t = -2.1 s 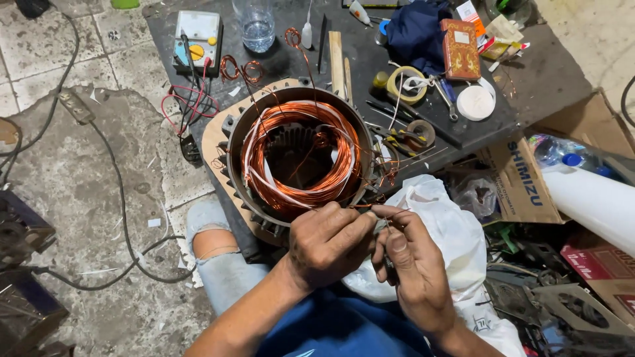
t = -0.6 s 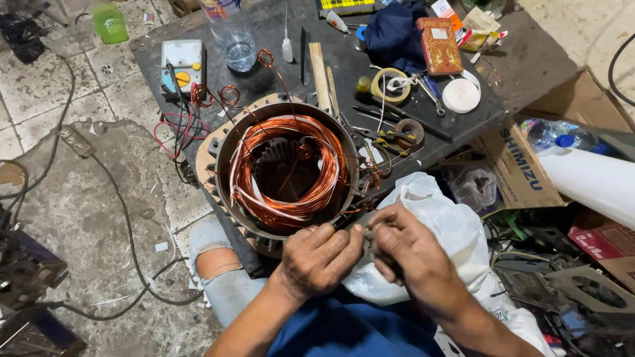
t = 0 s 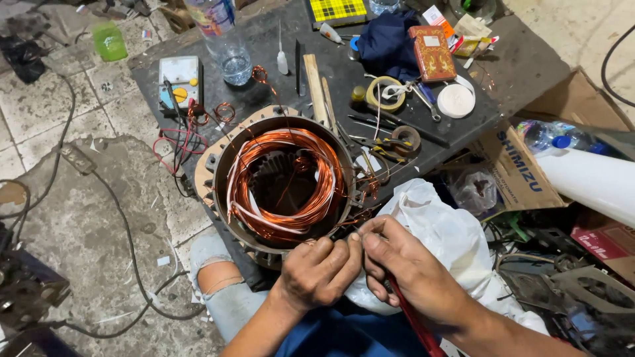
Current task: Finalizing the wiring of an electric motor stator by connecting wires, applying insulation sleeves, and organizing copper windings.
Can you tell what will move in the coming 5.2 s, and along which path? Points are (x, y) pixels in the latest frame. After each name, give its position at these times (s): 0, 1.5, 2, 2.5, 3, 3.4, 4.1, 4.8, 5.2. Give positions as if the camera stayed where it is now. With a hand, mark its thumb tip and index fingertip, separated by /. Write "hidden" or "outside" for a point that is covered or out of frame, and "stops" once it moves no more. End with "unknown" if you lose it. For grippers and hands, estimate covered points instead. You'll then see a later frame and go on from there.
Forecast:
red-handled utility knife: (415, 317) hidden hidden (436, 250) (449, 233) (388, 277) (394, 250) (405, 217) hidden
copper lead wire: (357, 232) (357, 234) (356, 233) (360, 229) (366, 230) (365, 226) (357, 246) (341, 257) (362, 252)
left hand: (352, 238)/(359, 236) (346, 253)/(345, 240) (346, 240)/(347, 236) (345, 241)/(346, 235) (345, 244)/(348, 238) (337, 249)/(339, 246) (338, 255)/(341, 259) (324, 261)/(326, 264) (332, 263)/(334, 264)
right hand: (370, 236)/(356, 241) (380, 233)/(368, 223) (370, 244)/(357, 232) (460, 186)/(451, 179) (384, 249)/(377, 242) (384, 237)/(366, 222) (463, 210)/(443, 204) (452, 246)/(475, 224) (343, 275)/(359, 241)

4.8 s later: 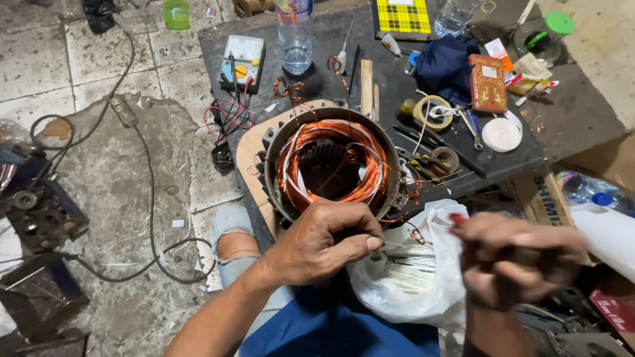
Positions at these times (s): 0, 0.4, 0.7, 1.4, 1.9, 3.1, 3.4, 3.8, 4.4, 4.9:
red-handled utility knife: (458, 224) hidden hidden hidden hidden (430, 288) (441, 276) (456, 258) (459, 231) hidden
copper lead wire: (393, 244) (409, 247) (411, 232) (411, 227) (409, 227) (406, 227) (407, 239) (403, 244) (390, 253) (394, 257)
left hand: (376, 243)/(376, 248) (383, 247)/(384, 249) (387, 236)/(391, 239) (388, 229)/(394, 226) (388, 230)/(392, 221) (387, 241)/(395, 233) (391, 245)/(395, 243) (387, 243)/(386, 246) (376, 255)/(368, 260) (373, 251)/(363, 253)
right hand: (502, 260)/(531, 244) (380, 266)/(402, 238) (494, 245)/(492, 229) (417, 241)/(400, 223) (417, 237)/(396, 224) (435, 232)/(413, 228) (401, 264)/(399, 231) (465, 260)/(488, 244) (372, 280)/(392, 254) (366, 275)/(386, 250)

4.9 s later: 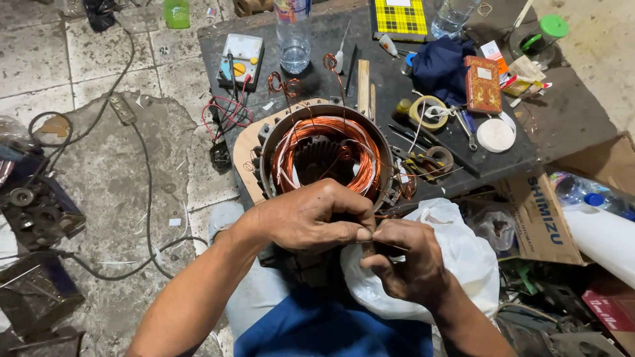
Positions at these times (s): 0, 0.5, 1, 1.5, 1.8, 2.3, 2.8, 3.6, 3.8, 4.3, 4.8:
red-handled utility knife: hidden hidden hidden hidden hidden hidden (421, 274) (417, 271) (448, 256) (412, 274) (419, 261)
copper lead wire: (385, 243) (389, 240) (394, 238) (384, 217) (395, 227) (393, 214) (396, 211) (390, 212) (391, 210) (386, 230) (389, 214)
left hand: (364, 237)/(355, 240) (364, 237)/(363, 238) (362, 236)/(363, 235) (361, 220)/(363, 221) (367, 229)/(369, 225) (371, 227)/(373, 218) (372, 218)/(378, 208) (374, 218)/(377, 207) (371, 214)/(376, 205) (375, 221)/(378, 216) (374, 226)/(375, 226)
right hand: (358, 262)/(377, 237) (376, 266)/(395, 232) (395, 270)/(412, 230) (444, 255)/(454, 220) (375, 248)/(394, 220) (407, 241)/(407, 214) (432, 225)/(421, 208) (444, 213)/(434, 210) (459, 256)/(483, 219) (382, 247)/(391, 242) (429, 250)/(398, 209)

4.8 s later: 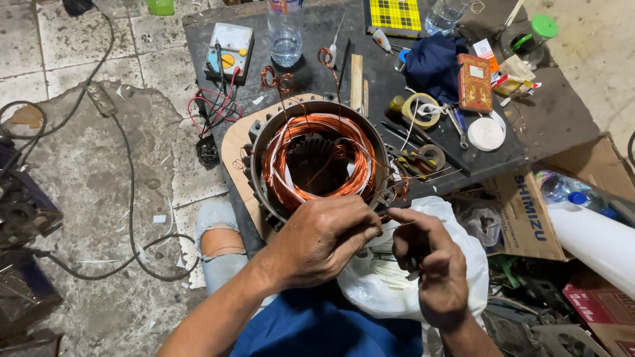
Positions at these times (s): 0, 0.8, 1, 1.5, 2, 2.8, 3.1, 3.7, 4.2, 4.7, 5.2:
red-handled utility knife: (414, 266) (444, 217) (437, 212) (444, 214) (423, 232) (437, 254) (427, 257) (409, 262) hidden hidden hidden
copper lead wire: (386, 220) (376, 251) (364, 256) (362, 263) (378, 270) (382, 239) (396, 233) (382, 227) (376, 241) (340, 252) (190, 285)
left hand: (371, 233)/(372, 233) (355, 247)/(351, 255) (349, 256)/(343, 261) (346, 262)/(345, 271) (350, 260)/(344, 267) (361, 236)/(357, 240) (365, 242)/(366, 236) (362, 223)/(367, 212) (361, 225)/(375, 214) (326, 228)/(334, 216) (230, 260)/(239, 249)
right hand: (425, 255)/(393, 212) (368, 279)/(382, 238) (347, 272)/(356, 254) (347, 274)/(363, 263) (369, 294)/(387, 252) (487, 249)/(510, 231) (379, 250)/(384, 230) (394, 251)/(391, 227) (396, 284)/(405, 240) (430, 243)/(427, 234) (423, 234)/(422, 222)

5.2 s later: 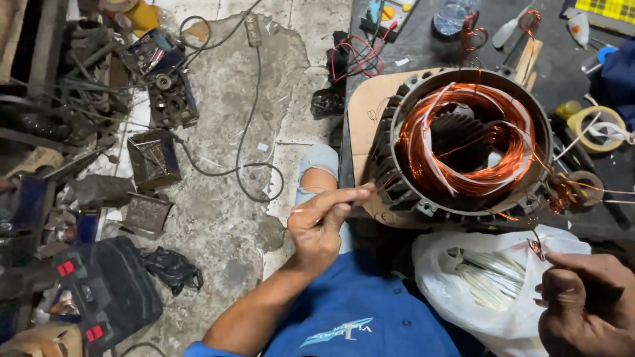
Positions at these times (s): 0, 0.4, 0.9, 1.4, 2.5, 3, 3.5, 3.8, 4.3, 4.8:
thin bamboo stick: (531, 81) (531, 81) (531, 81) (531, 81) (531, 81) (531, 81) (602, 136) outside outside (627, 231)
motor stator with copper windings: (468, 142) (468, 142) (468, 142) (468, 142) (456, 158) (463, 155) (474, 152) stops
copper lead wire: (310, 209) (306, 179) hidden hidden (340, 178) (371, 144) (379, 148) (383, 149) (375, 133) hidden
left hand: (350, 203)/(361, 197) (333, 183)/(347, 179) (339, 169)/(351, 173) (398, 209)/(394, 196) (420, 172)/(421, 160) (411, 158)/(413, 138) (399, 128)/(402, 115) (413, 160)/(419, 156) (405, 155)/(409, 142) (457, 163)/(460, 143)
right hand: (558, 271)/(561, 258) (546, 268)/(549, 258) outside (611, 134)/(603, 146) (504, 145)/(503, 158) (536, 149)/(543, 153) (625, 141)/(600, 119) outside (605, 197)/(600, 169) (457, 173)/(468, 174)

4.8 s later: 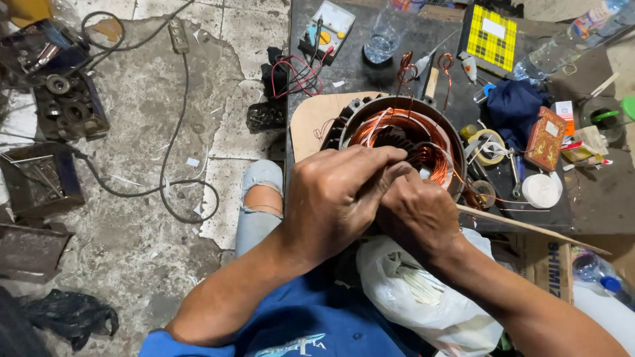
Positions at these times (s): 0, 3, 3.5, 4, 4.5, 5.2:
thin bamboo stick: (511, 222) outside (576, 233) (519, 204) (529, 183) (511, 179)
left hand: (396, 172)/(398, 155) (391, 163)/(378, 157) (442, 285)/(448, 274) (441, 163)/(460, 152) (451, 170)/(446, 168) (441, 149)/(445, 154)
right hand: (388, 183)/(397, 183) outside/(613, 257) (534, 242)/(537, 222) (471, 192)/(477, 179) (480, 185)/(482, 177) (516, 188)/(510, 179)

